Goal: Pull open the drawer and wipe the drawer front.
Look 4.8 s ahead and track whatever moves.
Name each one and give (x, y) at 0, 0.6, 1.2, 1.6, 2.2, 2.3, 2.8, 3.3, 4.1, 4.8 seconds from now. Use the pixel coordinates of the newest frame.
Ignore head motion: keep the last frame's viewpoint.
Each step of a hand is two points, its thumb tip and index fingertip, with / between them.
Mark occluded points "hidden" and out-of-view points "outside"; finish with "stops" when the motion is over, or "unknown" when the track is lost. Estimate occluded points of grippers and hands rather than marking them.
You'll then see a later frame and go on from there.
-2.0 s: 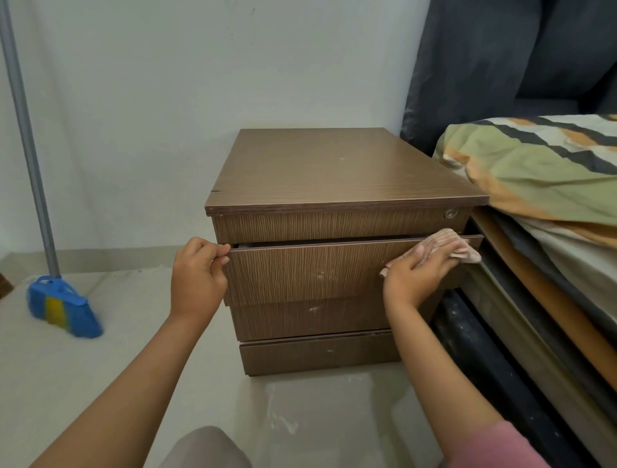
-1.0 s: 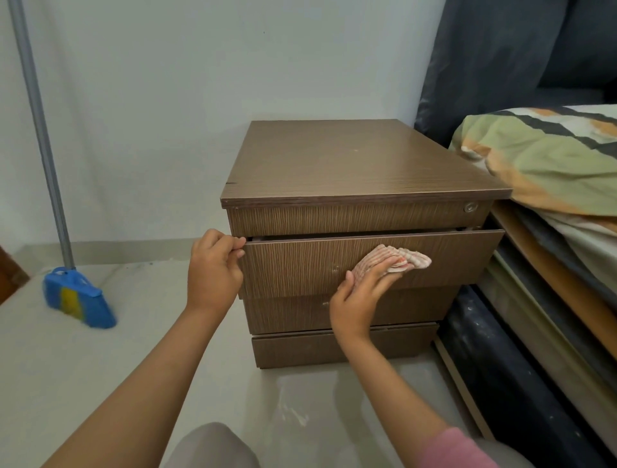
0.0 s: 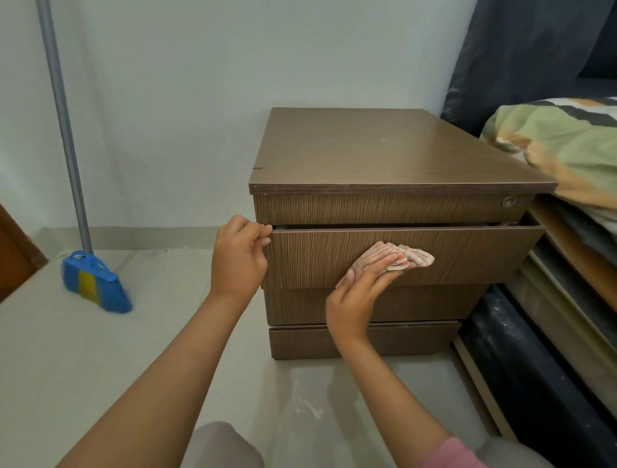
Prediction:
red and white striped cloth: (390, 257) (339, 258) (437, 255) (442, 255) (423, 262) (416, 270) (323, 292) (353, 291) (432, 291) (486, 296)
brown wood-grain drawer: (378, 301) (378, 301) (378, 301) (378, 301) (378, 301) (378, 301) (384, 312) (389, 318) (382, 319) (384, 318)
left hand: (259, 237)/(268, 232) (259, 231)/(269, 224) (260, 229)/(267, 218) (275, 242)/(265, 218) (269, 296)/(266, 287) (270, 294)/(267, 285) (268, 300)/(269, 296) stops
right hand: (353, 268)/(392, 253) (309, 271)/(343, 251) (407, 259)/(450, 253) (411, 259)/(454, 250) (400, 275)/(427, 257) (396, 283)/(424, 266) (302, 315)/(314, 287) (320, 303)/(342, 283) (401, 302)/(422, 282) (455, 305)/(479, 285)

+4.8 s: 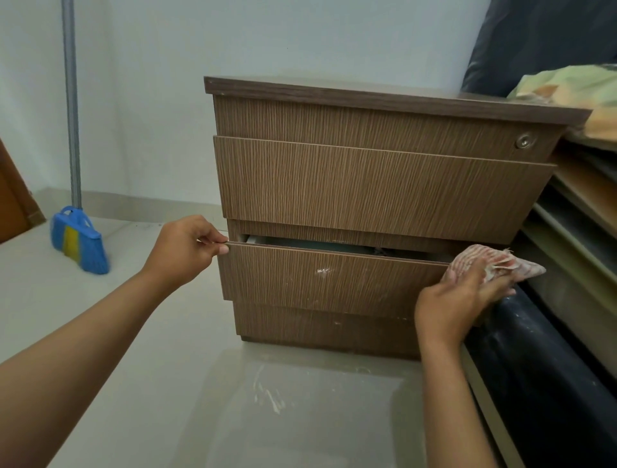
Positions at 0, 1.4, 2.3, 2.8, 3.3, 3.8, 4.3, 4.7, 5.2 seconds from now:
red and white striped cloth: (490, 264) (466, 283) (400, 277) (400, 277) (328, 289) (320, 264) (294, 284) (265, 263) (342, 291)
right hand: (450, 274)/(482, 251) (420, 280)/(465, 269) (356, 287)/(387, 270) (356, 285)/(391, 270) (292, 302)/(318, 280) (277, 275)/(311, 257) (261, 299)/(285, 275) (226, 285)/(250, 258) (305, 300)/(335, 282)

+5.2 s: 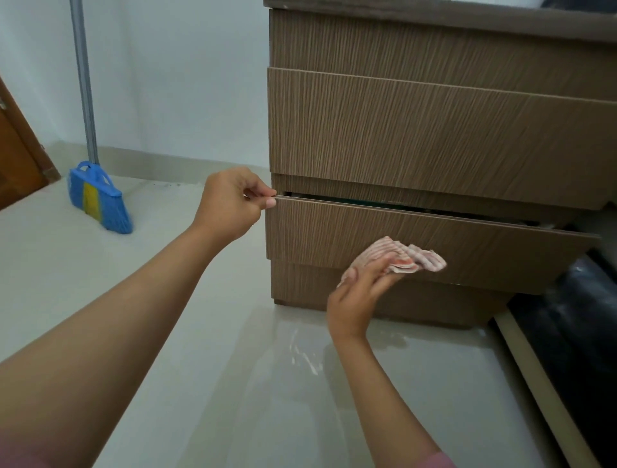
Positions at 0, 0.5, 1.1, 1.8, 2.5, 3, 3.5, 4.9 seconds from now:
red and white striped cloth: (397, 258) (485, 278) (498, 251) (420, 291) (335, 274) (425, 288) (512, 303) (525, 318)
brown wood-grain drawer: (420, 249) (410, 240) (417, 235) (411, 234) stops
brown wood-grain drawer: (389, 296) (389, 296) (389, 296) (393, 291) (397, 310) (393, 309) (391, 310) (385, 309)
left hand: (272, 199)/(273, 193) (273, 193)/(272, 186) (273, 189)/(274, 181) (278, 274)/(276, 258) (266, 278)/(272, 276) stops
right hand: (354, 267)/(389, 248) (451, 271)/(500, 272) (457, 250)/(505, 245) (400, 298)/(432, 286) (301, 289)/(326, 263) (385, 292)/(416, 279) (475, 301)/(506, 294) (505, 305)/(528, 296)

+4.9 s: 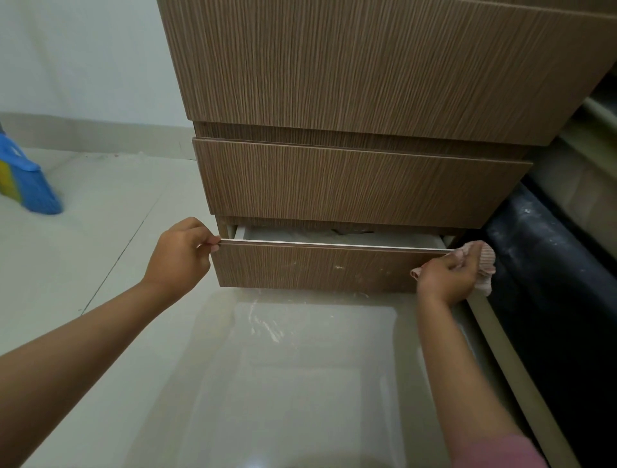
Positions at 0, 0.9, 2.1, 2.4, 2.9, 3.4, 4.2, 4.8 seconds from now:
red and white striped cloth: (476, 264) (467, 266) (406, 266) (356, 283) (319, 259) (325, 275) (325, 278) (346, 262)
brown wood-grain drawer: (341, 269) (342, 269) (345, 268) (349, 268) (353, 268) (353, 268) (352, 265) (350, 255)
left hand: (208, 246)/(213, 243) (209, 245)/(216, 242) (209, 244)/(215, 241) (210, 244)/(215, 240) (211, 244)/(216, 241) (209, 243)/(215, 241) (207, 240)/(215, 236) (209, 229)/(217, 226)
right hand: (458, 254)/(479, 243) (454, 268)/(486, 257) (372, 255)/(417, 248) (324, 272)/(365, 268) (274, 254)/(321, 247) (284, 265)/(329, 264) (286, 272)/(332, 265) (311, 260)/(355, 241)

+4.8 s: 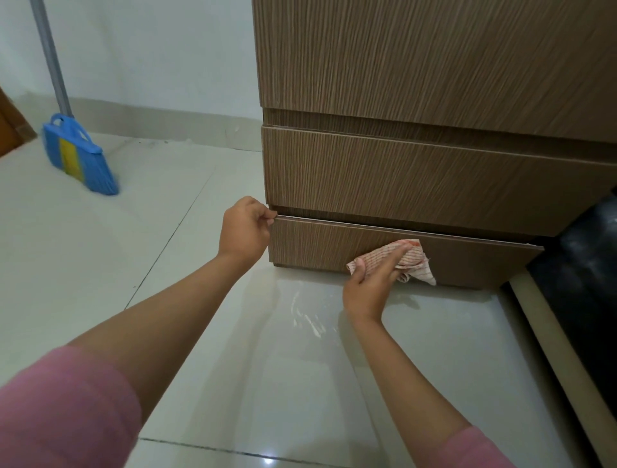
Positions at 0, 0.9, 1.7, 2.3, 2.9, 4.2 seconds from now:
red and white striped cloth: (399, 262) (343, 258) (327, 273) (331, 266) (364, 218) outside
left hand: (262, 218)/(270, 216) (291, 218)/(286, 215) (322, 253)/(314, 246) (309, 253)/(342, 230) (338, 203)/(350, 186) outside
right hand: (361, 256)/(410, 241) (340, 280)/(341, 250) (337, 301)/(318, 278) (352, 276)/(350, 250) (383, 225)/(388, 195) outside

